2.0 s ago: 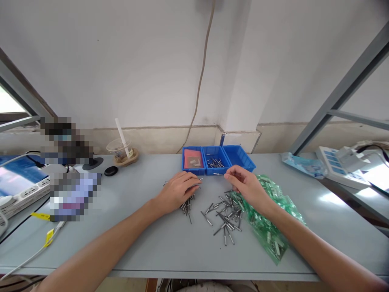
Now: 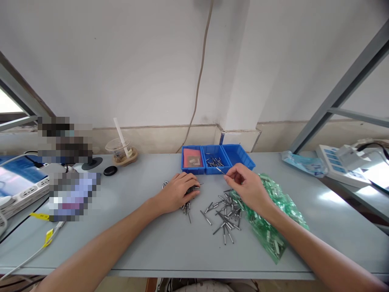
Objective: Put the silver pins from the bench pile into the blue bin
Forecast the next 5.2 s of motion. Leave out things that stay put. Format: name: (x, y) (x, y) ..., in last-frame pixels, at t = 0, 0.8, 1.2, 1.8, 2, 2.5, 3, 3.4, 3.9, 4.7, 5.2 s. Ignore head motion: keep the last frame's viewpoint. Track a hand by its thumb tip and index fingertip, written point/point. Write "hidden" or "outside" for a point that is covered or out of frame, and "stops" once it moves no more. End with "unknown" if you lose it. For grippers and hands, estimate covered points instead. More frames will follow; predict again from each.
bunch of silver pins: (185, 203) (185, 203) (185, 203) (185, 203) (185, 203) (185, 203) (185, 203) (185, 203) (185, 203) (185, 199) (196, 201)
silver pin: (221, 171) (230, 169) (229, 168) (223, 172) (227, 169) (228, 167) (228, 166) hidden hidden hidden hidden
silver pin: hidden hidden hidden hidden hidden hidden hidden (205, 184) (208, 191) (225, 169) (222, 167)
left hand: (199, 192)/(200, 188) (199, 192)/(200, 189) (199, 192)/(200, 189) (199, 192)/(200, 189) (199, 192)/(200, 189) (199, 192)/(200, 188) (199, 191)/(201, 188) (195, 187)/(205, 188) (201, 192)/(209, 192) (191, 219)/(192, 182) (206, 212)/(204, 187)
right hand: (225, 176)/(229, 179) (232, 165)/(232, 173) (231, 164)/(231, 172) (224, 172)/(227, 175) (228, 166)/(228, 174) (230, 164)/(230, 171) (233, 163)/(226, 162) (217, 181)/(214, 181) (212, 193)/(212, 195) (231, 172)/(237, 177) (226, 167)/(233, 172)

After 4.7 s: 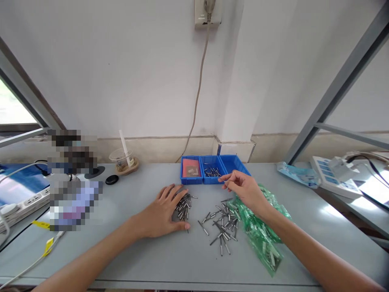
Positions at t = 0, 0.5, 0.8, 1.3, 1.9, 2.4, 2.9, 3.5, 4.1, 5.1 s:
bunch of silver pins: (183, 208) (193, 210) (199, 208) (195, 209) (193, 209) (193, 212) (191, 207) stops
left hand: (188, 229)/(190, 192) (203, 221)/(201, 196) (209, 217)/(211, 198) (204, 217)/(208, 201) (202, 216)/(208, 201) (205, 230)/(206, 203) (200, 213)/(203, 203) stops
right hand: (226, 183)/(232, 188) (221, 177)/(228, 182) (222, 177)/(223, 175) (219, 185)/(216, 183) (223, 177)/(223, 186) (224, 175)/(222, 184) (224, 175)/(221, 184) (221, 180)/(219, 181) (218, 184)/(222, 188) (222, 182)/(224, 185)

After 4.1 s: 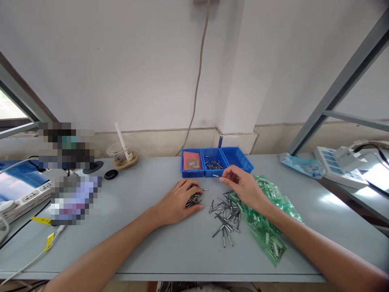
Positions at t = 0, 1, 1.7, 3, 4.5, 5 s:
silver pin: (217, 176) (222, 169) (223, 170) (224, 171) hidden hidden
right hand: (221, 176)/(225, 180) (225, 174)/(227, 177) (227, 169)/(228, 180) (227, 169)/(226, 175) (214, 196)/(217, 195) (218, 186)/(220, 189)

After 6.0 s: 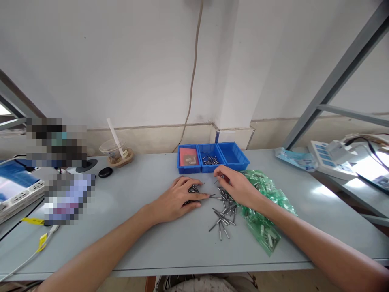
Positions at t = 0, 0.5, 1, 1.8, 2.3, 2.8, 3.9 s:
silver pin: (217, 176) (218, 176) (219, 177) (218, 177) (217, 173) (219, 169) (218, 167)
left hand: (200, 205)/(210, 198) (199, 205)/(211, 201) (200, 204)/(197, 197) (200, 202)/(207, 192) (200, 203)/(196, 198) stops
right hand: (220, 176)/(217, 178) (221, 175)/(218, 177) (222, 174)/(219, 177) (220, 175)/(219, 178) (221, 171)/(216, 173) (222, 166)/(224, 167) (223, 164)/(224, 176)

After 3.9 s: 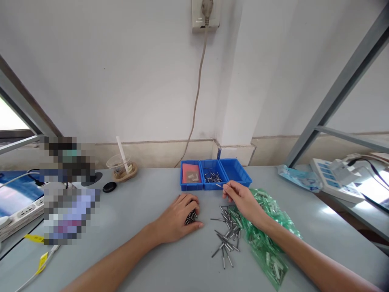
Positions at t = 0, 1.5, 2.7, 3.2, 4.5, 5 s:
left hand: (202, 226)/(198, 217) (202, 224)/(204, 208) (202, 223)/(203, 206) stops

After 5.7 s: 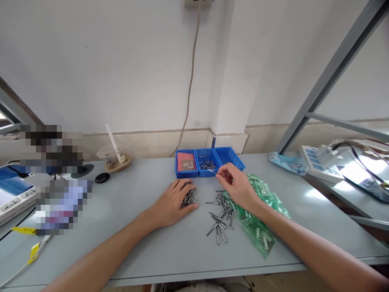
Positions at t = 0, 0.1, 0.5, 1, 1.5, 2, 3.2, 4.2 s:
silver pin: (212, 171) (212, 173) (217, 169) (219, 166) (219, 166) (220, 164) (214, 172) (216, 170)
right hand: (218, 175)/(220, 176) (219, 176)/(219, 178) (220, 168)/(222, 179) (223, 167)/(227, 176) (223, 167)/(227, 176) (225, 165)/(227, 174) (219, 174)/(223, 178) (220, 168)/(219, 175)

